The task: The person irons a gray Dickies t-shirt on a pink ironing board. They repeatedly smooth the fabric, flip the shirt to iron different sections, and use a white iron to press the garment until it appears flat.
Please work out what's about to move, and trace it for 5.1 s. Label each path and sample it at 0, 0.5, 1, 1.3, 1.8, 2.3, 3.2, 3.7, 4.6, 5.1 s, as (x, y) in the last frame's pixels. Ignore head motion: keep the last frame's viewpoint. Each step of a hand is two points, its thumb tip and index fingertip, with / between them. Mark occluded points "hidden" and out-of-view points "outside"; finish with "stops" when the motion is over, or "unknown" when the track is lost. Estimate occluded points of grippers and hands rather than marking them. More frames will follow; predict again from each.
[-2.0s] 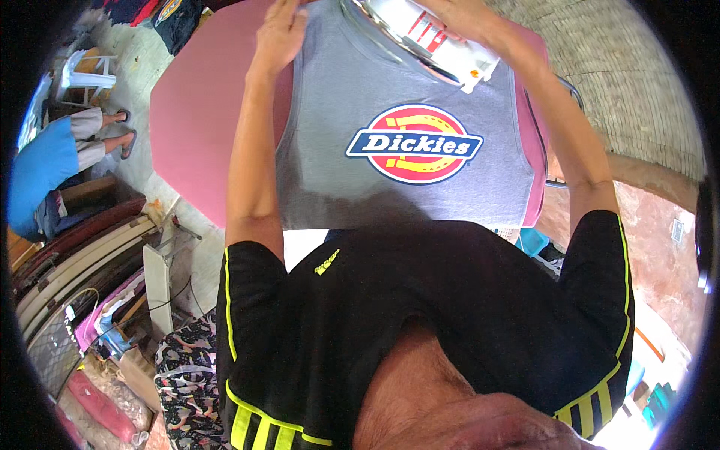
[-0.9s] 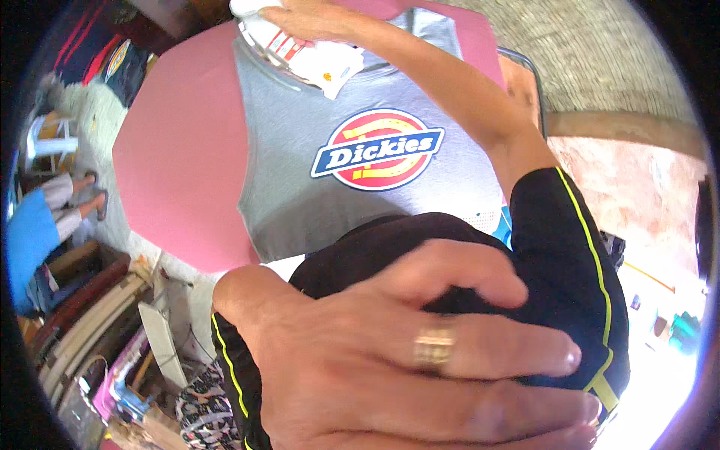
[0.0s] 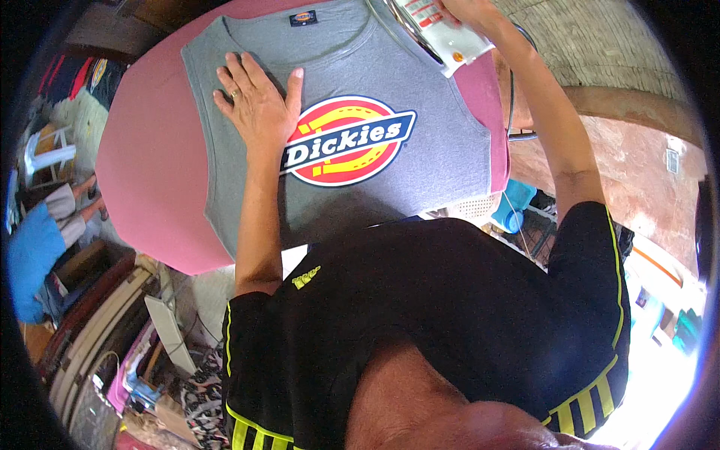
white clothes iron: (436, 28) (421, 38) (406, 50) (369, 59) (391, 44) (506, 121) (495, 148) (540, 92) (533, 99) (533, 99)
gray sleeveless Dickies shirt: (347, 141) (347, 141) (347, 141) (347, 141) (347, 141) (347, 141) (347, 141) (346, 136) (344, 149) (397, 235)
left hand: (303, 72)/(247, 54) (267, 69)/(233, 52) (244, 79)/(226, 61) (243, 79)/(224, 61) (257, 73)/(230, 54) (280, 74)/(242, 50) (238, 154)/(200, 138) (213, 215)/(197, 215) (223, 222)/(214, 226) (212, 252)/(202, 241)
right hand: outside (419, 18)/(411, 6) (366, 29)/(364, 14) (347, 37)/(347, 21) (379, 29)/(382, 18) (527, 112)/(527, 88) (518, 140)/(521, 132) (557, 69)/(556, 69) (484, 146)/(491, 144) (525, 257)/(527, 255)

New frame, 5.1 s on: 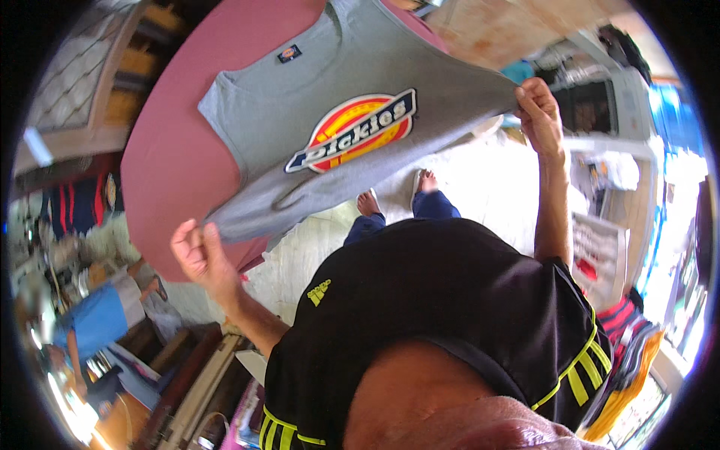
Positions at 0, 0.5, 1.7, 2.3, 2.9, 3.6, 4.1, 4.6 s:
gray sleeveless Dickies shirt: (351, 129) (491, 135) (471, 103) (465, 96) stops
gray sleeveless Dickies shirt: hidden hidden hidden hidden (290, 228) (273, 230) (279, 229) (301, 221)
left hand: (213, 227)/(202, 221) (379, 88)/(382, 81) (394, 107)/(387, 102) (389, 122)/(373, 117) (337, 202)/(324, 206) (259, 240)/(257, 239) (256, 230)/(249, 235) (362, 209)/(362, 208)
right hand: (519, 90)/(520, 87) (582, 160)/(581, 150) (521, 148)/(521, 150) (507, 161)/(516, 156) (422, 152)/(411, 147) (295, 124)/(275, 96) (297, 121)/(272, 99) (288, 132)/(265, 110)

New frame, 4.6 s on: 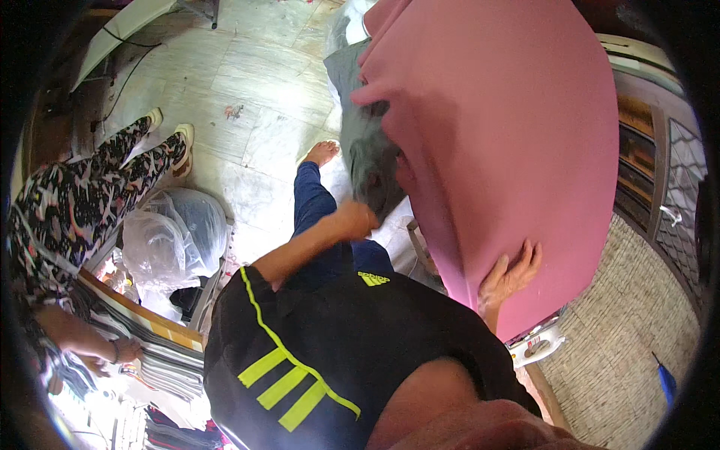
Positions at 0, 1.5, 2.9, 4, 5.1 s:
gray sleeveless Dickies shirt: (369, 141) (539, 235) (555, 225) (571, 254) (612, 355)
left hand: (368, 229)/(367, 224) (651, 157)/(676, 144) (500, 183)/(533, 176) (545, 263)/(552, 267) (622, 322)/(611, 360)

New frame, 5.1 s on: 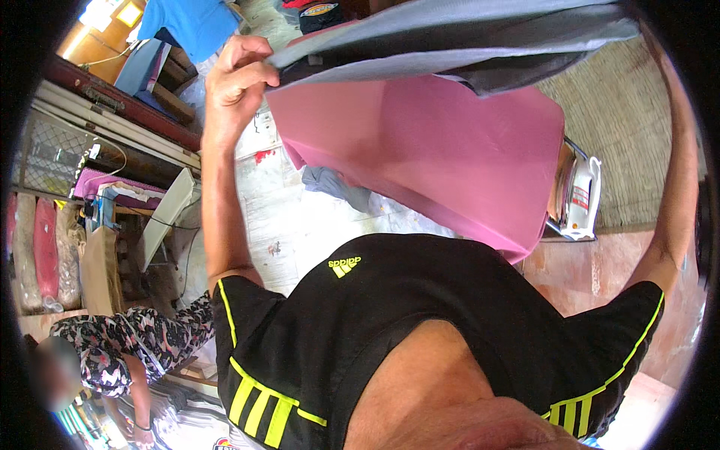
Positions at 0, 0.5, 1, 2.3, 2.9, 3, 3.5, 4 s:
gray sleeveless Dickies shirt: (461, 45) (309, 115) (204, 200) (404, 75) (423, 122) (424, 118) (452, 134) (434, 133)

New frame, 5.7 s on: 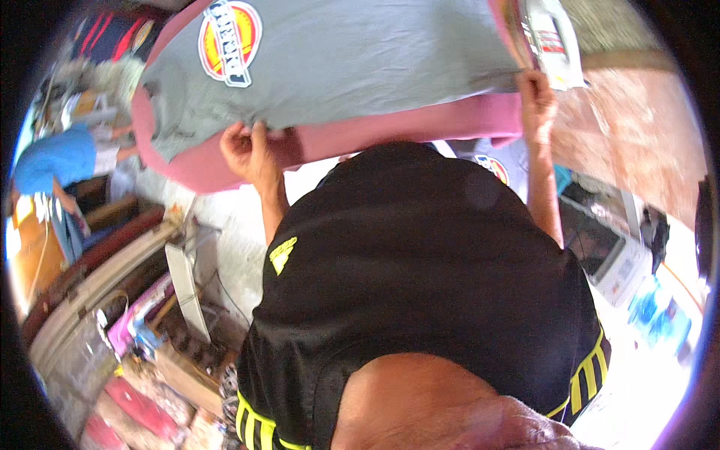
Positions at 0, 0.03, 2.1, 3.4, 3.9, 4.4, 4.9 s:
gray sleeveless Dickies shirt: (332, 56) (328, 55) outside (369, 23) (354, 31) (317, 52) (270, 44)

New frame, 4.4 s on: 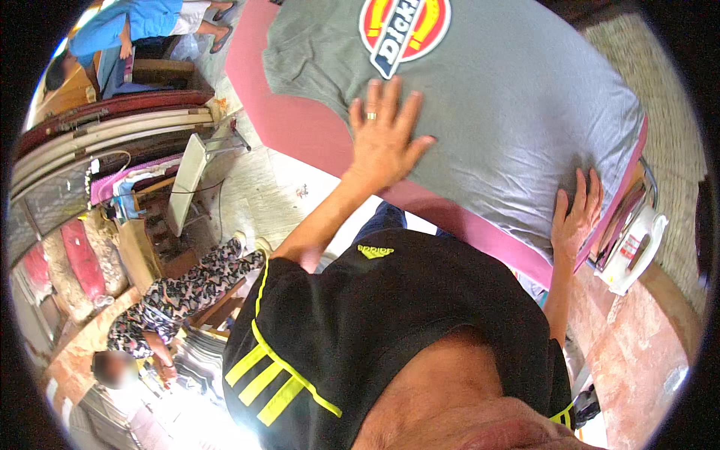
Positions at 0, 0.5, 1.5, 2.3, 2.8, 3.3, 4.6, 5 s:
gray sleeveless Dickies shirt: (472, 107) (446, 65) (425, 52) (460, 88) (465, 124) (459, 93) (467, 76) (467, 76)
left hand: (433, 143)/(423, 99) (293, 49)/(285, 39) (266, 58)/(246, 51) (312, 74)/(288, 54) (389, 152)/(368, 150) (371, 152)/(354, 153) (415, 153)/(412, 105) (376, 204)/(394, 182)
right hand: (563, 189)/(579, 168) outside outside (281, 36)/(267, 30) (532, 106)/(537, 83) (525, 134)/(535, 106) (505, 149)/(528, 126) (545, 228)/(567, 215)

